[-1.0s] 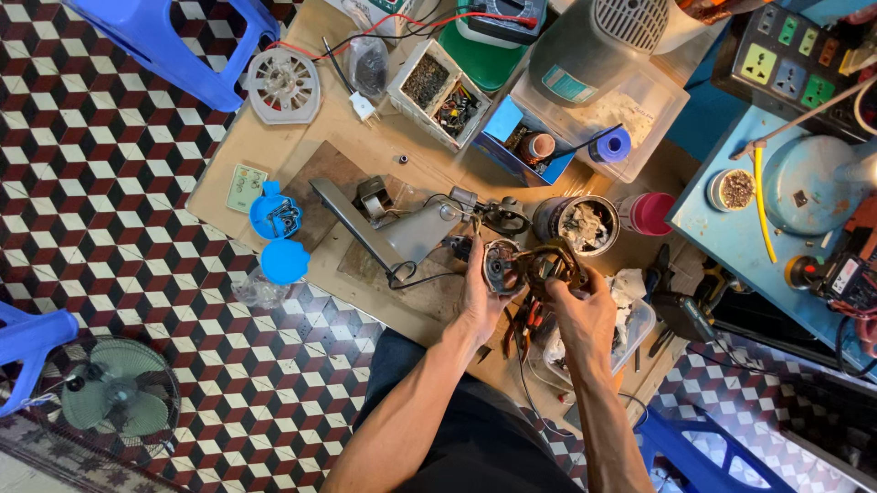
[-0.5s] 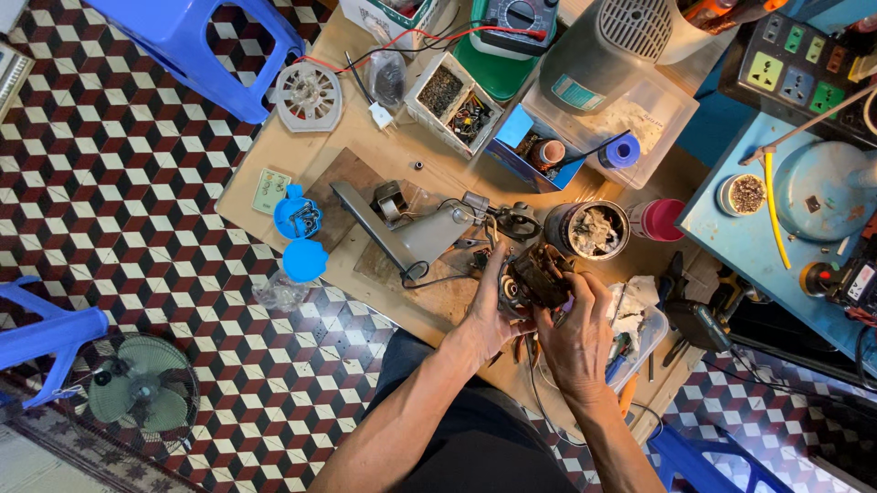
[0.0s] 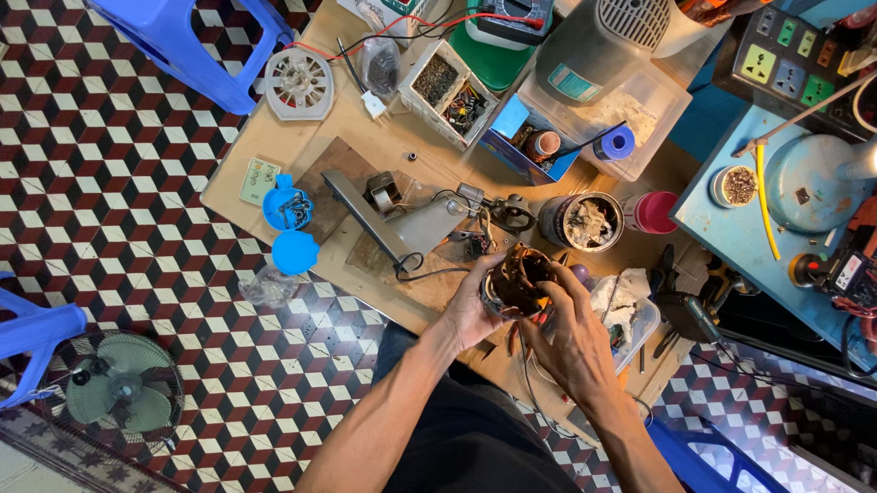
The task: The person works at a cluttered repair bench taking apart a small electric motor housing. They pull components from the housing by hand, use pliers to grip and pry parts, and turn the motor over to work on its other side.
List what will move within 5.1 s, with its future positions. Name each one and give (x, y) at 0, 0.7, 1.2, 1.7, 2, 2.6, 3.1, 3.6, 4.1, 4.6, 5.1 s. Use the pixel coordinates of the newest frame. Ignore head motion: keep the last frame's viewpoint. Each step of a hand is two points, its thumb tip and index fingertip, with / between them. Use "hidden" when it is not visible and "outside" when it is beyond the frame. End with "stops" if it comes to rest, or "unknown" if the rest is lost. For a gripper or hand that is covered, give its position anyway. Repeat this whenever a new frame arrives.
gray metal motor housing: (496, 289) (472, 295) (469, 292) (472, 292) (470, 287) (473, 289) (477, 290) (481, 289) (485, 290) (494, 286) (500, 279)
motor stator with copper windings: (522, 279) (494, 304) (487, 301) (486, 302) (485, 298) (491, 295) (495, 295) (500, 294) (505, 294) (512, 290) (520, 284)
left hand: (497, 255)/(525, 264) (466, 264)/(494, 275) (461, 268)/(487, 264) (467, 275)/(483, 260) (469, 268)/(480, 256) (474, 271)/(479, 259) (480, 273)/(478, 263) (481, 271)/(478, 260) (485, 276)/(480, 263) (504, 293)/(504, 275) (519, 285)/(507, 270)
right hand: (522, 326)/(548, 283) (475, 332)/(512, 279) (468, 330)/(511, 280) (467, 331)/(509, 280) (465, 330)/(506, 277) (477, 329)/(507, 270) (488, 330)/(511, 271) (487, 328)/(509, 270) (492, 327)/(518, 271) (498, 327)/(516, 265) (540, 279)/(528, 265)

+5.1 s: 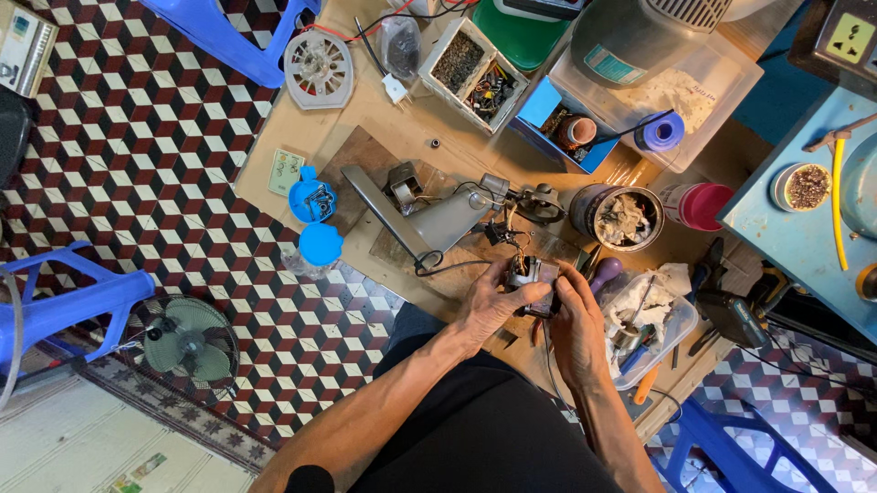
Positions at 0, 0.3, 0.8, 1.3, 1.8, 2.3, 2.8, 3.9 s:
gray metal motor housing: (522, 281) (524, 282) (538, 284) (525, 291) (512, 292) (501, 291) (497, 295) (505, 294)
motor stator with copper windings: (544, 286) (548, 282) (544, 283) (538, 288) (528, 290) (520, 292) (515, 297) (522, 297)
left hand: (541, 292)/(532, 268) (556, 315)/(537, 269) (537, 325)/(514, 261) (540, 327)/(513, 252) (531, 330)/(503, 258) (521, 330)/(493, 259) (514, 340)/(502, 268) (519, 340)/(513, 271)
right hand: (566, 283)/(555, 263) (570, 273)/(550, 265) (572, 262)/(543, 256) (559, 268)/(536, 266) (547, 265)/(527, 268) (542, 277)/(517, 291) (534, 283)/(526, 271) (539, 283)/(533, 273)

